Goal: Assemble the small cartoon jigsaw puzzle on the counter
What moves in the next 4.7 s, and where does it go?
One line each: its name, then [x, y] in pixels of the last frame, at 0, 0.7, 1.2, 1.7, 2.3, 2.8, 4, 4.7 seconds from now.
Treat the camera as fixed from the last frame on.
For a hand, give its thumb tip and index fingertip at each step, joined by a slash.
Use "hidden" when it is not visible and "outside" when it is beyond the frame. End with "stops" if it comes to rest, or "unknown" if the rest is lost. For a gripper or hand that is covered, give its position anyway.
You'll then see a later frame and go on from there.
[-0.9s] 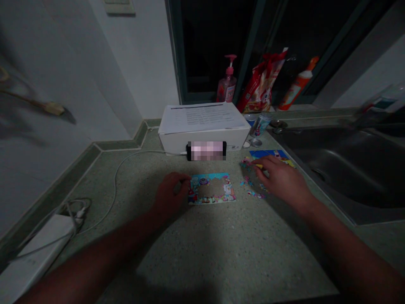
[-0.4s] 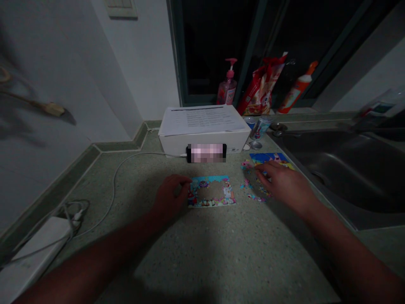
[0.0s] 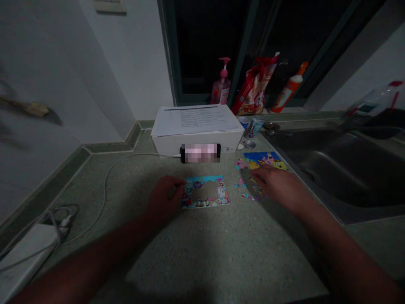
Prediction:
pink jigsaw piece: hidden hidden [242, 181] [222, 184] [208, 203] [245, 212] stops
left hand: [180, 185]/[184, 186] [182, 187]/[185, 188] [183, 189]/[187, 190] [192, 201]/[197, 203] [199, 212]/[204, 206] [195, 204]/[200, 206] [190, 201]/[196, 201] [190, 201]/[196, 201]
right hand: [256, 175]/[251, 180] [243, 182]/[237, 180] [242, 180]/[239, 182] [222, 188]/[221, 187] [207, 204]/[210, 203] [207, 209]/[206, 208] [236, 225]/[234, 227] [269, 190]/[265, 193]

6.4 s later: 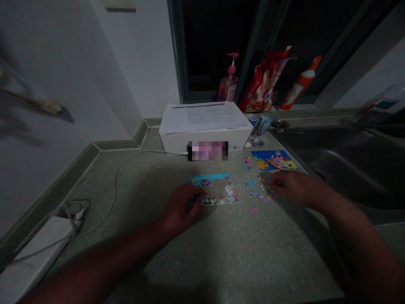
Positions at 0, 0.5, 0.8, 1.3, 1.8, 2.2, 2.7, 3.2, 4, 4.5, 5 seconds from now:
pink patterned jigsaw piece: hidden hidden hidden hidden hidden hidden [247, 163] [249, 165] [246, 165] [245, 171] [233, 175]
left hand: [198, 196]/[204, 197] [197, 195]/[203, 197] [198, 195]/[203, 196] [199, 196]/[204, 196] [198, 197]/[204, 197] [199, 197]/[204, 197] [199, 198]/[205, 198] [201, 200]/[207, 201] [203, 207]/[210, 208] [207, 212]/[212, 214] [209, 213]/[211, 214]
right hand: [274, 188]/[274, 192] [261, 169]/[254, 168] [254, 165]/[246, 163] [251, 166]/[245, 163] [254, 167]/[248, 164] [256, 168]/[252, 168] [254, 167]/[250, 167] [252, 168]/[249, 169] [249, 169]/[245, 170] [248, 171]/[244, 172] [234, 174]/[232, 175]

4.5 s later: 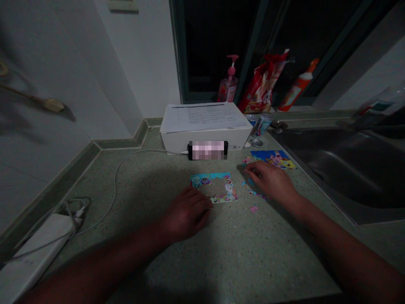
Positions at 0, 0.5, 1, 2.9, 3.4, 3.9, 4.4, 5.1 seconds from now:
pink patterned jigsaw piece: [245, 170] [233, 174] [221, 185] [219, 194] stops
left hand: [208, 210]/[213, 211] [209, 211]/[211, 212] [209, 211]/[212, 211] [209, 213]/[212, 215] [210, 212]/[212, 214] [204, 202]/[207, 203] stops
right hand: [248, 170]/[244, 171] [235, 172]/[233, 174] [223, 183]/[220, 183] [220, 191]/[216, 191] [222, 190]/[219, 192] [249, 164]/[245, 165] [258, 162]/[256, 165] [257, 167]/[255, 170]

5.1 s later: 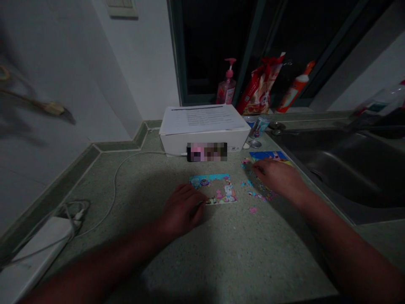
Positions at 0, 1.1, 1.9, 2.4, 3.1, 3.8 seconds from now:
right hand: [256, 168]/[254, 171] [253, 166]/[244, 163] [250, 167]/[243, 166] [250, 168]/[242, 164] [251, 168]/[242, 164] [252, 168]/[249, 169]

